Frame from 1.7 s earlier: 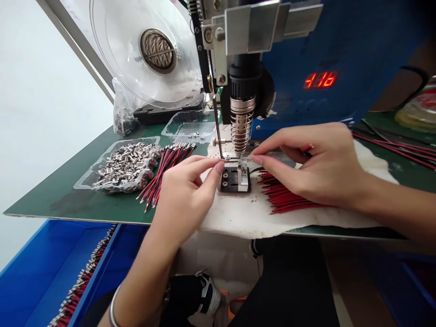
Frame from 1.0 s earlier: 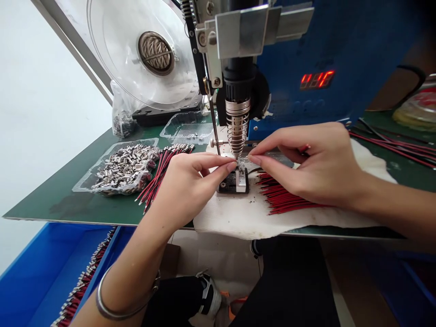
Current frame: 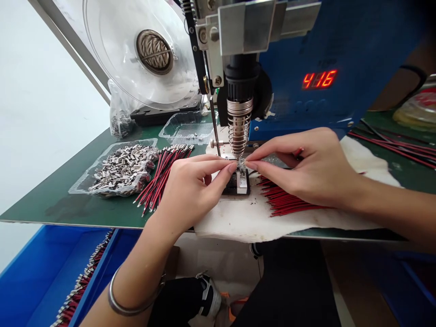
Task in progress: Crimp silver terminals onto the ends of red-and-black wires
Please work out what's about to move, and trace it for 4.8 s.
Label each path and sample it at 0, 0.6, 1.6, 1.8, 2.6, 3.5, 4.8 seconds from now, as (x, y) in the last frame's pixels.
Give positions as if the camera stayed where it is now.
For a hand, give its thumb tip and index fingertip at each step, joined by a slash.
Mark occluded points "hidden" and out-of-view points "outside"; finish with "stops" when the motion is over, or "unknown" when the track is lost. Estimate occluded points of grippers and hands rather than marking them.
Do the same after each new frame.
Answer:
red-and-black wire: (298, 153) (301, 152) (296, 157) (297, 158) (296, 151) (294, 156) (300, 161)
left hand: (235, 169)/(239, 176) (231, 163)/(217, 177) (234, 187)/(240, 173) (233, 187)/(237, 170) (227, 185)/(222, 180) (244, 179)/(238, 168) (233, 173)/(228, 182)
right hand: (250, 161)/(247, 167) (253, 159)/(249, 167) (251, 165)/(251, 173) (252, 163)/(250, 172) (250, 162)/(245, 168) (249, 161)/(244, 170) (248, 166)/(245, 178)

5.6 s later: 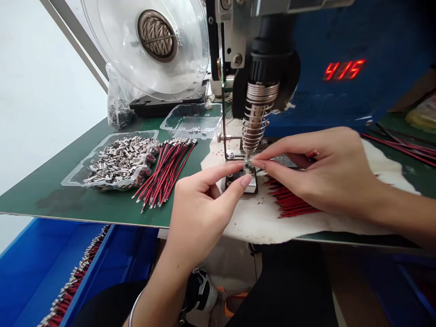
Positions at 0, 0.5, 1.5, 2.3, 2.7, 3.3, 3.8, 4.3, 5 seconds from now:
red-and-black wire: (312, 154) (314, 157) (328, 163) (331, 162) (331, 166) (331, 166) (335, 169) (333, 170) (325, 169)
left hand: (249, 177)/(246, 170) (230, 163)/(240, 170) (223, 156)/(227, 180) (198, 165)/(185, 141) (210, 235)/(203, 251) (213, 241)/(207, 265) (230, 247)/(247, 278) (206, 233)/(212, 246) (199, 240)/(201, 246)
right hand: (259, 159)/(253, 166) (259, 157)/(255, 163) (259, 171)/(259, 179) (263, 166)/(267, 182) (262, 168)/(264, 183) (264, 168)/(266, 183) (263, 171)/(267, 184) (263, 171)/(266, 183) (259, 172)/(259, 184)

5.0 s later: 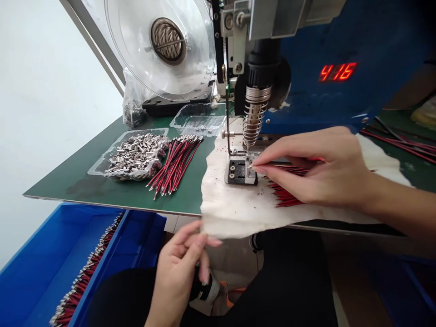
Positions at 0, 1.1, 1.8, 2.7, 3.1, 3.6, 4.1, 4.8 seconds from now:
red-and-black wire: (313, 159) (329, 174) (293, 165) (290, 158) (289, 153) (289, 155) stops
left hand: (203, 225)/(205, 231) (253, 169)/(264, 186) (210, 148)/(215, 144) (233, 148)/(235, 146) (244, 154)/(238, 154) (244, 152)/(239, 155) (242, 151)/(239, 148) (245, 155)/(243, 153)
right hand: (257, 163)/(257, 174) (260, 179)/(254, 187) (262, 165)/(272, 175) (258, 158)/(257, 164) (258, 154)/(261, 161) (256, 156)/(262, 163) stops

